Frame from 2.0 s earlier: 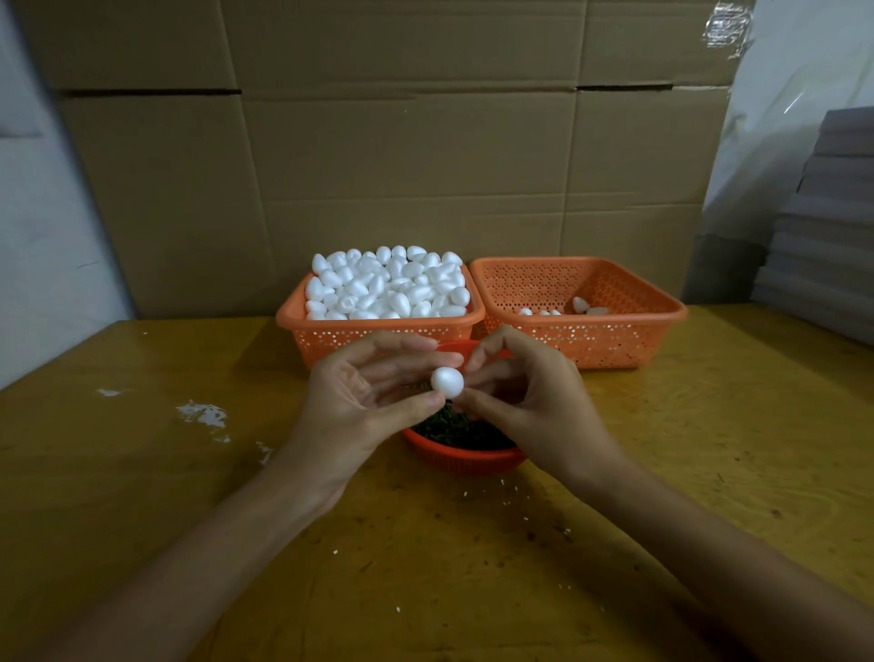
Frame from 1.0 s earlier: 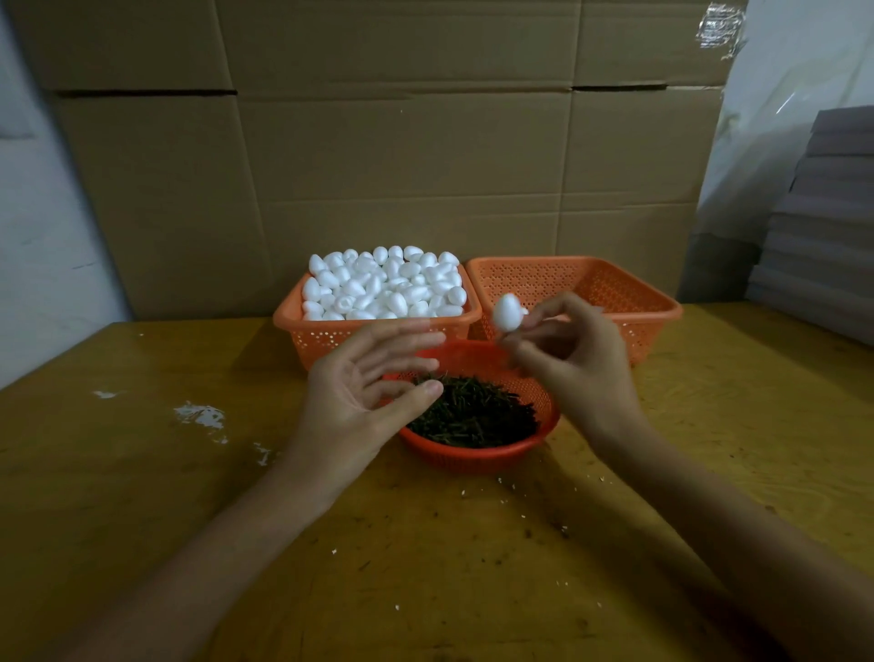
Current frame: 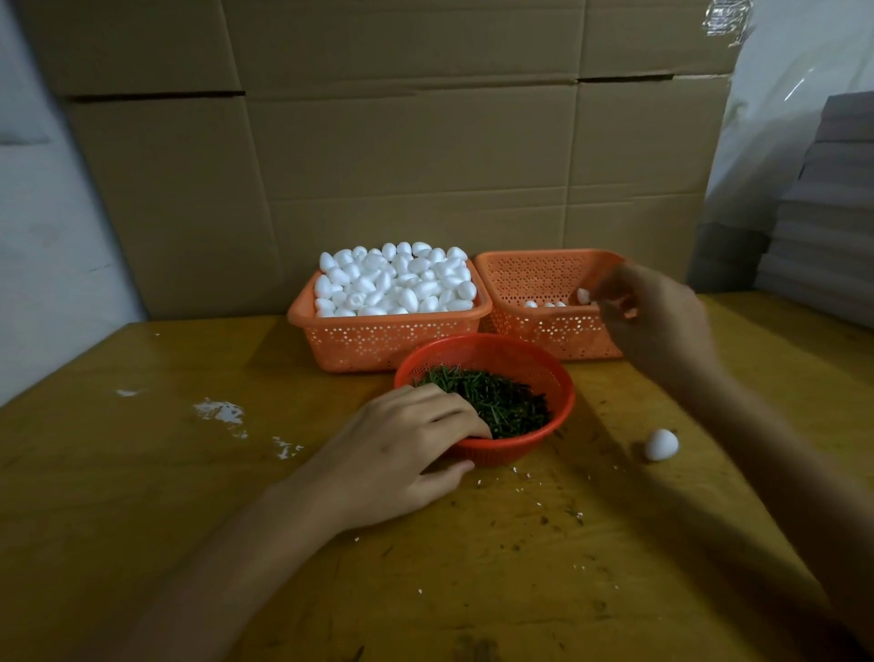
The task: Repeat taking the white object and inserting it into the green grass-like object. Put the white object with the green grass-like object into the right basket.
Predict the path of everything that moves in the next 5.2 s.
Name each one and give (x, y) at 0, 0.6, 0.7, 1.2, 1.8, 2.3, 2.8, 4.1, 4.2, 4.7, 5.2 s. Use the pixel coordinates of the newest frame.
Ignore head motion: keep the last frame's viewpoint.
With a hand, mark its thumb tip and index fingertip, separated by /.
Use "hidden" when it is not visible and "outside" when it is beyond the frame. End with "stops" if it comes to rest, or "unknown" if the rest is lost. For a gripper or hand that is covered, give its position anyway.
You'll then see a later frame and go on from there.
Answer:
white foam egg: (661, 445) (755, 460) (752, 456) (630, 297) (612, 293) (619, 299) stops
white foam egg: hidden hidden hidden hidden hidden hidden hidden hidden (372, 311) (372, 305) (425, 378)
left hand: (474, 464)/(488, 431) (475, 459)/(487, 433) (476, 460)/(488, 433) (478, 463)/(486, 434) (480, 463)/(488, 432) (480, 463)/(491, 431) (481, 463)/(489, 430) (374, 318)/(387, 308) (368, 322)/(384, 310) (387, 319)/(367, 275) (441, 402)/(433, 350)
right hand: (600, 307)/(593, 299) (738, 485)/(687, 435) (739, 484)/(692, 448) (628, 310)/(625, 292) (621, 314)/(608, 272) (595, 308)/(590, 253) (482, 408)/(496, 433) (478, 407)/(472, 415) (477, 406)/(471, 415) (480, 435)/(475, 425) (487, 402)/(482, 399)

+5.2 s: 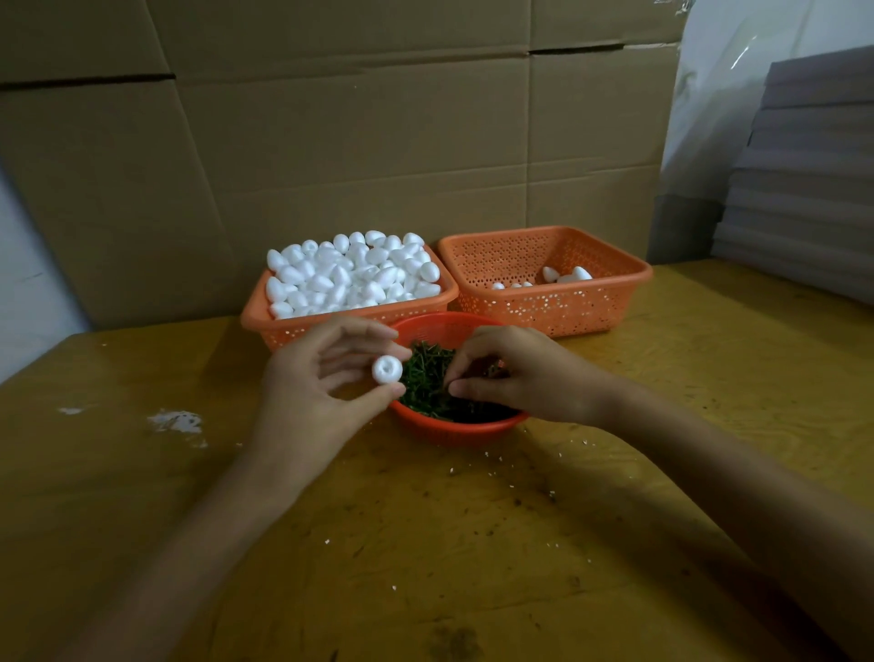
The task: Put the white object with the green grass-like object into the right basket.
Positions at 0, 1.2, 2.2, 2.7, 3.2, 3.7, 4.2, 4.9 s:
white foam egg: (386, 370) (372, 363) (363, 369) (378, 375) (382, 379) (386, 389) (389, 384) (378, 373)
left hand: (406, 392)/(392, 340) (387, 380)/(362, 327) (376, 385)/(370, 344) (387, 397)/(351, 339) (388, 402)/(378, 371) (390, 404)/(397, 375) (399, 404)/(399, 362) (391, 390)/(382, 351)
right hand: (454, 388)/(450, 386) (457, 375)/(446, 380) (454, 379)/(439, 381) (454, 382)/(441, 382) (455, 385)/(440, 386) (452, 386)/(439, 387) (455, 382)/(442, 376) (447, 377)/(447, 368)

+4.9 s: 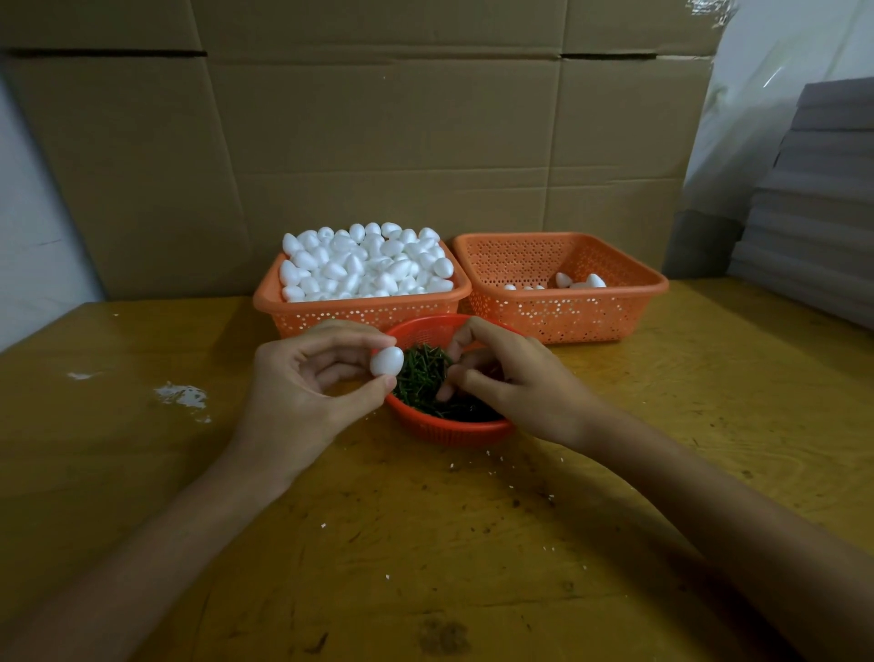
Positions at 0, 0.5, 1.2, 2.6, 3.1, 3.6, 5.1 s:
white foam egg: (386, 362) (386, 360) (382, 351) (383, 362) (392, 362) (402, 369) (593, 265)
thin green plastic stem: hidden (435, 362) (435, 365) (440, 360) (433, 363) (428, 372) (606, 279)
left hand: (399, 380)/(393, 340) (398, 377)/(392, 334) (387, 369)/(379, 330) (392, 384)/(375, 356) (397, 385)/(383, 352) (408, 391)/(398, 360) (442, 472)/(465, 431)
right hand: (454, 372)/(455, 363) (444, 377)/(449, 367) (448, 370)/(448, 363) (453, 372)/(454, 364) (450, 368)/(449, 362) (437, 380)/(452, 352) (614, 283)/(612, 280)

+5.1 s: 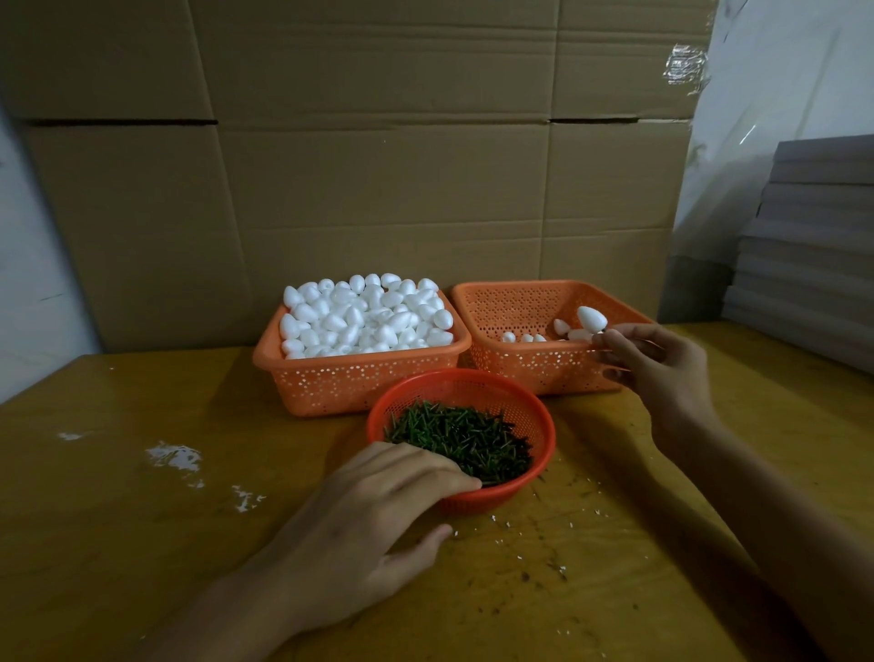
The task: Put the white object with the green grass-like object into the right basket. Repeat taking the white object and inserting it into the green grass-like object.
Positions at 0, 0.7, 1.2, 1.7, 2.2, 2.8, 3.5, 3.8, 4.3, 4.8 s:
white foam egg: (591, 319) (614, 333) stops
white foam egg: hidden hidden hidden hidden hidden (330, 320) (369, 403) (374, 401) (365, 396) (375, 406)
left hand: (446, 544)/(470, 499) (450, 537)/(478, 495) (457, 526)/(469, 493) (356, 365)/(359, 331) (383, 334)/(364, 374) (349, 334)/(339, 300) (376, 413)/(362, 391) (366, 400)/(367, 369) (356, 396)/(362, 373) (367, 414)/(372, 389)
right hand: (613, 336)/(610, 332) (587, 328)/(579, 297) (446, 446)/(447, 461) (441, 460)/(452, 466) (443, 462)/(456, 466) (442, 461)/(453, 466) (445, 458)/(451, 467) (444, 458)/(449, 468) (443, 456)/(448, 467) (443, 458)/(444, 462)

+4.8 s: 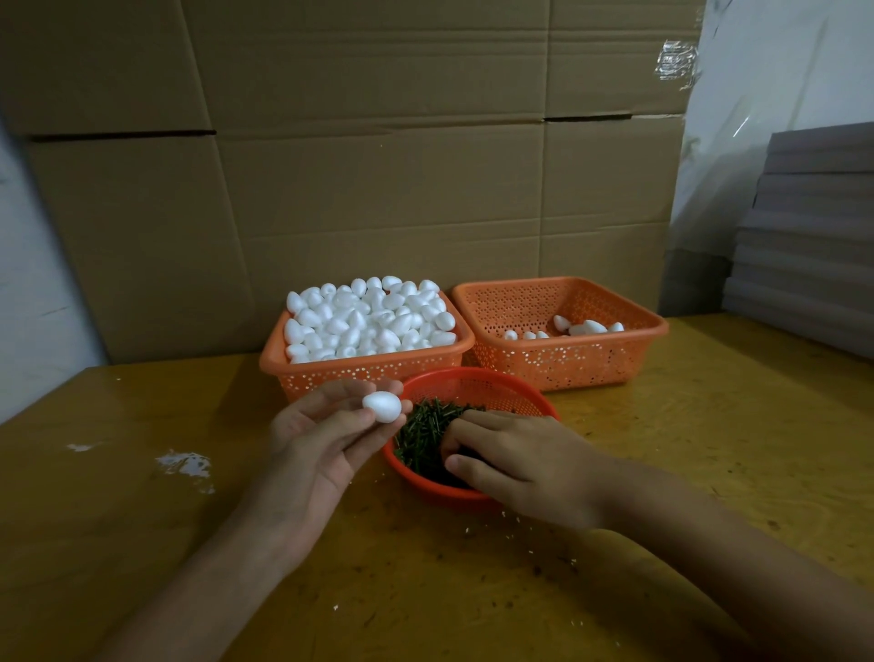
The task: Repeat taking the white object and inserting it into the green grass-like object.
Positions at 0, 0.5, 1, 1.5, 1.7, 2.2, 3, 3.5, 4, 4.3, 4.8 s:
white foam egg: (382, 407) (402, 422) (400, 422) (406, 428) (411, 430) (414, 434) (418, 434) (419, 437) (408, 422) (403, 412) (403, 411)
left hand: (375, 414)/(379, 390) (397, 431)/(406, 406) (395, 421)/(405, 398) (410, 443)/(413, 415) (413, 441)/(416, 395) (424, 459)/(413, 407) (428, 456)/(425, 422) (429, 455)/(422, 424) (415, 424)/(411, 387) (405, 411)/(406, 389) (409, 411)/(395, 380)
right hand: (451, 456)/(452, 460) (450, 465)/(460, 472) (450, 464)/(460, 471) (450, 461)/(462, 469) (450, 462)/(462, 468) (451, 459)/(459, 467) (450, 463)/(454, 467) (455, 474)/(451, 467) (441, 472)/(440, 466) (442, 464)/(431, 441) (457, 410)/(455, 414)

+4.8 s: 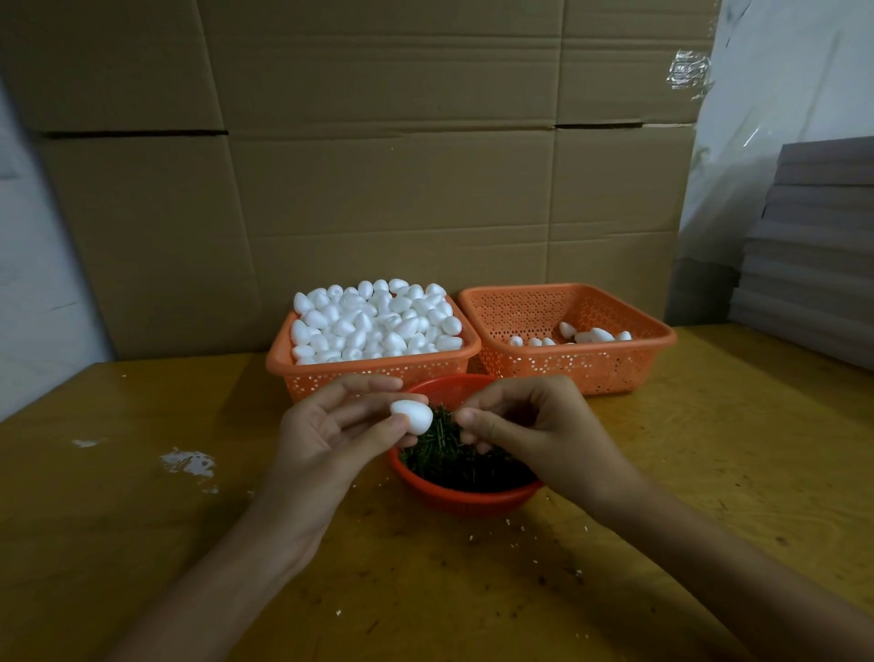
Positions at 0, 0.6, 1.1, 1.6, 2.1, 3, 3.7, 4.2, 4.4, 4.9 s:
white foam egg: (411, 416) (413, 421) (432, 440) (434, 436) (440, 440) (439, 441) (517, 324) (560, 325) hidden hidden
thin green plastic stem: (452, 415) (446, 429) (452, 450) (442, 461) hidden hidden (511, 345) hidden hidden hidden
left hand: (416, 416)/(403, 385) (407, 425)/(414, 402) (438, 444)/(424, 393) (437, 434)/(430, 407) (445, 443)/(439, 412) (448, 445)/(434, 417) (429, 434)/(422, 399) (445, 446)/(450, 432) (448, 449)/(452, 438) (446, 451)/(455, 456)
right hand: (464, 416)/(462, 420) (457, 434)/(473, 404) (448, 453)/(475, 414) (441, 463)/(463, 427) (438, 464)/(474, 434) (437, 460)/(467, 436) (511, 348)/(526, 344) (558, 323)/(569, 322) (552, 318)/(556, 298) (424, 463)/(405, 432)

